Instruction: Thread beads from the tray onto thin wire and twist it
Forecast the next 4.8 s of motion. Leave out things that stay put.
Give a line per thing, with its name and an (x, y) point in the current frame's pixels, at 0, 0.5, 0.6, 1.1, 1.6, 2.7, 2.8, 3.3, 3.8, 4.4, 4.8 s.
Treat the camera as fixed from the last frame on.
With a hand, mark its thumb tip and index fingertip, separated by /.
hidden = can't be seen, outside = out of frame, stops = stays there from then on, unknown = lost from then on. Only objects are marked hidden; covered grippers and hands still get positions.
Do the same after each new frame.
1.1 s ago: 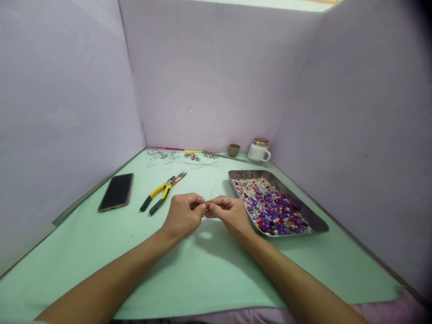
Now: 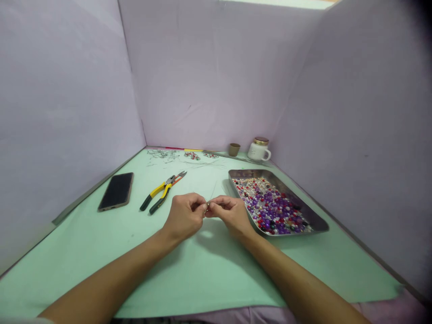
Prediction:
thin wire with beads: (207, 207) (206, 205) (206, 205) (207, 205) (210, 197) (198, 201) (199, 200) (196, 200) (196, 201) (199, 203) (200, 204)
left hand: (207, 206)/(208, 211) (206, 202)/(207, 206) (205, 201)/(205, 205) (198, 193)/(198, 196) (204, 195)/(203, 192) (201, 200)/(204, 195) (200, 200)/(202, 195) (199, 197)/(200, 195) stops
right hand: (208, 205)/(209, 205) (209, 202)/(208, 201) (209, 202)/(207, 201) (210, 201)/(209, 204) (213, 197)/(212, 198) (268, 187)/(267, 189) (270, 195)/(268, 194) (270, 199)/(266, 197) (265, 205)/(260, 202) stops

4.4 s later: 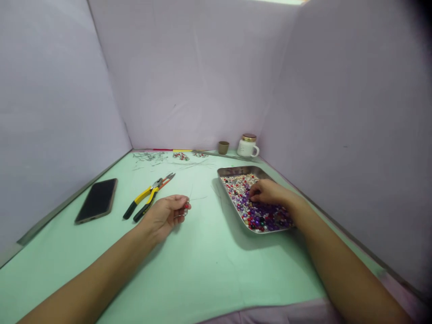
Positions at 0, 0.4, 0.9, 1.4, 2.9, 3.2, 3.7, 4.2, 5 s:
left hand: (188, 202)/(187, 201) (187, 200)/(188, 199) (186, 201)/(188, 200) (188, 204)/(189, 201) (190, 210)/(190, 204) stops
right hand: (253, 200)/(250, 199) (253, 200)/(251, 200) (253, 200)/(250, 200) (252, 193)/(249, 193) (249, 227)/(240, 218) (255, 201)/(246, 197) (251, 215)/(246, 212) (271, 200)/(266, 198) (265, 214)/(257, 213)

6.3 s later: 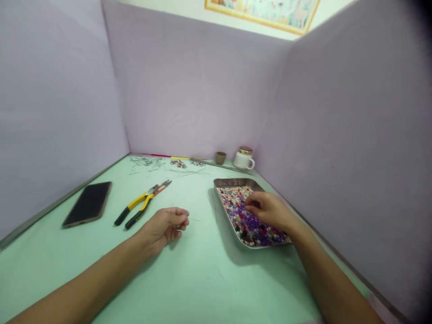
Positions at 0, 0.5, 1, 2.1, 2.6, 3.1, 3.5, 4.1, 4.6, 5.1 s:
thin wire with beads: (184, 221) (176, 207) (181, 217) (180, 218) (184, 215) (182, 207) (182, 210) (174, 222) (174, 224) (176, 226)
small white bead: hidden (195, 191) (197, 194) (197, 194) (188, 201) (183, 204) hidden hidden hidden hidden
left hand: (187, 219)/(186, 217) (177, 206)/(178, 204) (184, 215)/(184, 213) (182, 215)/(183, 214) (186, 215)/(184, 210) (184, 207)/(178, 211) (178, 199)/(175, 199) (176, 206)/(172, 212) (175, 206)/(172, 213) (169, 210)/(169, 218)
right hand: (245, 208)/(245, 209) (194, 193)/(196, 192) (198, 196)/(199, 196) (198, 196)/(199, 194) (192, 203)/(191, 200) (183, 207)/(179, 203) (185, 208)/(181, 209) (176, 219)/(173, 224) (175, 221)/(174, 226) (177, 223)/(177, 232)

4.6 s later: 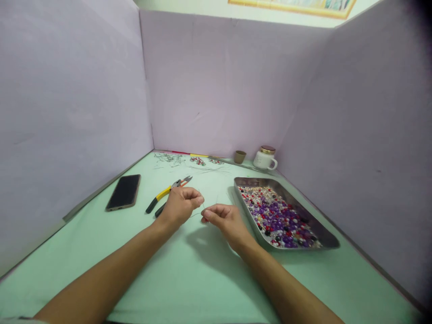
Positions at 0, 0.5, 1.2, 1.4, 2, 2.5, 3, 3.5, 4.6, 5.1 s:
thin wire with beads: (203, 215) (204, 217) (200, 224) (200, 224) (209, 209) (203, 222) (203, 214) (205, 217) (209, 209) (209, 206)
left hand: (204, 199)/(201, 205) (199, 202)/(198, 209) (201, 208)/(213, 207) (201, 208)/(202, 213) (202, 204)/(196, 209) (209, 214)/(201, 216) (195, 185)/(199, 182) (196, 189)/(202, 186) (205, 196)/(202, 203) (197, 192)/(199, 189)
right hand: (204, 212)/(203, 217) (205, 215)/(205, 223) (201, 228)/(200, 236) (201, 227)/(201, 233) (209, 206)/(208, 211) (204, 227)/(204, 235) (205, 213)/(202, 217) (205, 221)/(203, 228) (210, 209)/(209, 215) (209, 205)/(209, 211)

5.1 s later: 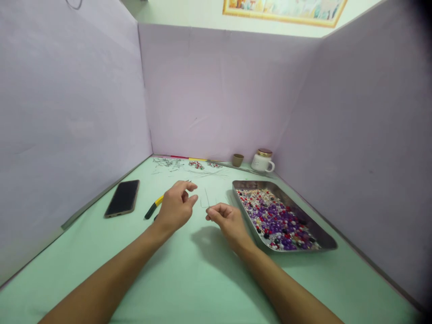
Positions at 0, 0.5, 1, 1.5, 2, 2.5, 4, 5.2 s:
left hand: (196, 196)/(197, 193) (204, 208)/(204, 214) (203, 205)/(206, 204) (205, 209)/(207, 213) (203, 202)/(200, 206) (204, 203)/(202, 209) (207, 209)/(203, 215) (205, 202)/(197, 211)
right hand: (208, 210)/(208, 215) (206, 213)/(205, 218) (207, 210)/(207, 215) (206, 212)/(205, 217) (204, 216)/(202, 210) (205, 216)/(204, 213) (206, 213)/(208, 216) (207, 219)/(203, 211)

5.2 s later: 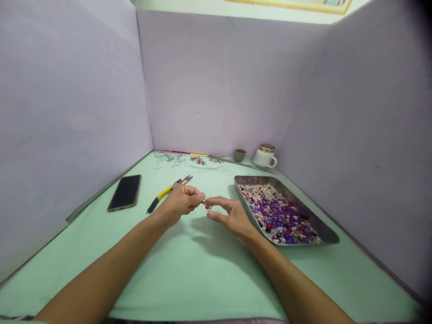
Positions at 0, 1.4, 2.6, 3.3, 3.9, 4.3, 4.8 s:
left hand: (207, 196)/(200, 205) (207, 201)/(206, 206) (197, 184)/(199, 189) (213, 202)/(206, 208) (211, 203)/(208, 206) (207, 201)/(205, 204) (213, 213)/(212, 220)
right hand: (209, 213)/(205, 205) (208, 208)/(210, 207) (213, 201)/(213, 199) (210, 203)/(208, 196) (211, 202)/(212, 203) (228, 193)/(229, 196) (210, 206)/(212, 208)

